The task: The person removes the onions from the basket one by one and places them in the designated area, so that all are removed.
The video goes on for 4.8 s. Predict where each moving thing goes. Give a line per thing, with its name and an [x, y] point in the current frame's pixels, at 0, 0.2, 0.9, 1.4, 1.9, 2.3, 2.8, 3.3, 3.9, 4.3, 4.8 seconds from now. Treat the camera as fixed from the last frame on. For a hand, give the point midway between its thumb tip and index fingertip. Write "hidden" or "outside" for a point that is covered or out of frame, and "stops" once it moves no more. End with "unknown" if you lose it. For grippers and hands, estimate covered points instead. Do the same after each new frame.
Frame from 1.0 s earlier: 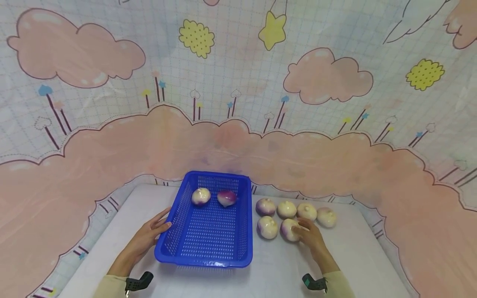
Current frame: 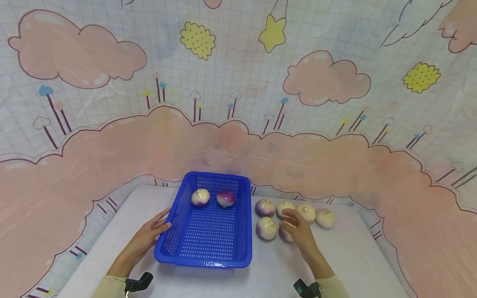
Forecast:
purple and white onion: [225, 199] [225, 199] [225, 199] [225, 199] [225, 199] [225, 198] [225, 199] [224, 199] [220, 195] [220, 189] [224, 191]
right hand: [276, 217] [268, 214] [236, 202] [221, 197] [218, 187] [218, 186] [215, 190] [216, 199] [214, 192] [214, 186] [219, 188]

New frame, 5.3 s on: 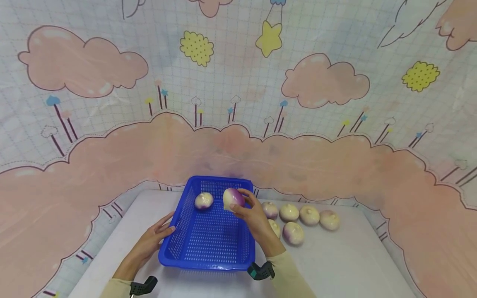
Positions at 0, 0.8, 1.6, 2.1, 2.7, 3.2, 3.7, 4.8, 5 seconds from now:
purple and white onion: [233, 199] [263, 203] [289, 214] [303, 220] [318, 231] [317, 238] [314, 235] stops
right hand: [230, 198] [263, 200] [292, 210] [305, 215] [319, 224] [318, 232] [319, 233] [321, 216] [312, 209]

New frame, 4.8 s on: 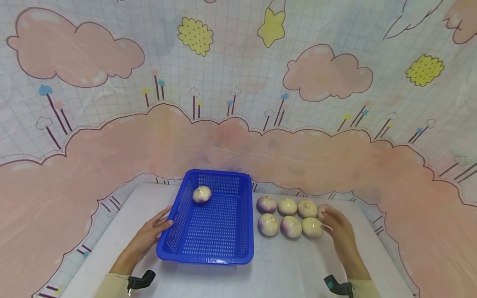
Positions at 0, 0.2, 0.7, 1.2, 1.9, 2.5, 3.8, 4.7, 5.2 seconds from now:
white onion with purple base: [202, 195] [202, 195] [202, 195] [202, 195] [202, 195] [202, 195] [202, 195] [198, 204] [197, 201]
right hand: [320, 211] [311, 204] [284, 197] [262, 191] [237, 190] [213, 182] [197, 193] [194, 202] [192, 199]

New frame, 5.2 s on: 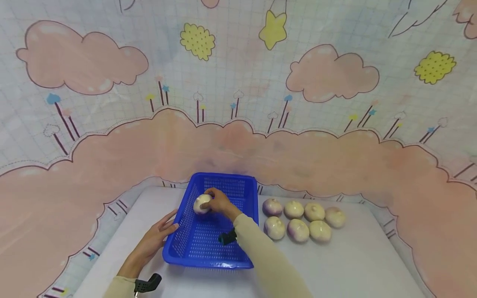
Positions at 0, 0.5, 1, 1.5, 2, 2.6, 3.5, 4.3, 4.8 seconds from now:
white onion with purple base: [203, 204] [208, 201] [217, 201] [231, 202] [250, 202] [275, 212] [304, 217] [333, 221] [343, 229]
right hand: [198, 202] [202, 198] [214, 197] [229, 198] [248, 200] [274, 208] [302, 215] [332, 219] [343, 228]

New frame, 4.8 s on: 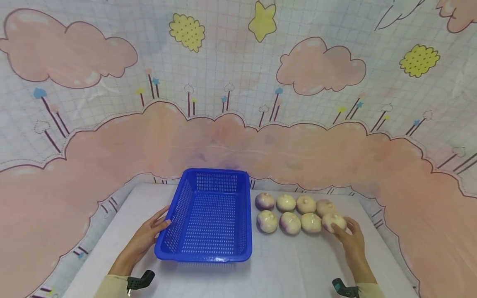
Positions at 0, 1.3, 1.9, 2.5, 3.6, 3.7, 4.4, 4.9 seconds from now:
white onion with purple base: [334, 223] [334, 228] [334, 233] stops
left hand: [165, 213] [165, 213] [155, 210] [172, 199] [222, 196] [224, 196] [225, 193] unknown
right hand: [333, 221] [336, 224] [343, 217] [318, 206] [271, 202] [269, 202] [256, 195] [255, 195]

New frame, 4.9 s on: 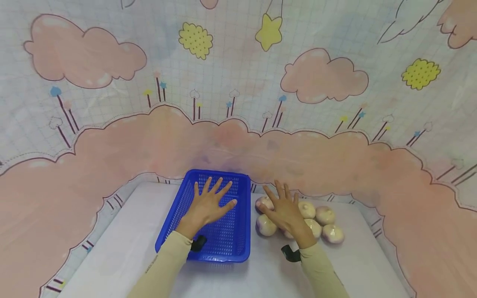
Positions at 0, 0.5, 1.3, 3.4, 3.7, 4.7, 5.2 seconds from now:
purple and white onion: [313, 229] [313, 229] [313, 229] hidden [194, 228] [192, 221] [199, 216]
white onion with purple base: [333, 234] [333, 234] [333, 234] hidden [220, 222] [221, 241] [221, 241]
white onion with purple side: hidden hidden [290, 227] [218, 190] stops
white onion with purple side: [266, 225] [266, 225] [266, 225] [197, 235] [191, 242] stops
mostly purple onion: [264, 204] [264, 204] [264, 204] [264, 204] [264, 204] [216, 212] [187, 216]
pale cream onion: [285, 205] [285, 205] [285, 205] [285, 205] [285, 205] [229, 200] [199, 198]

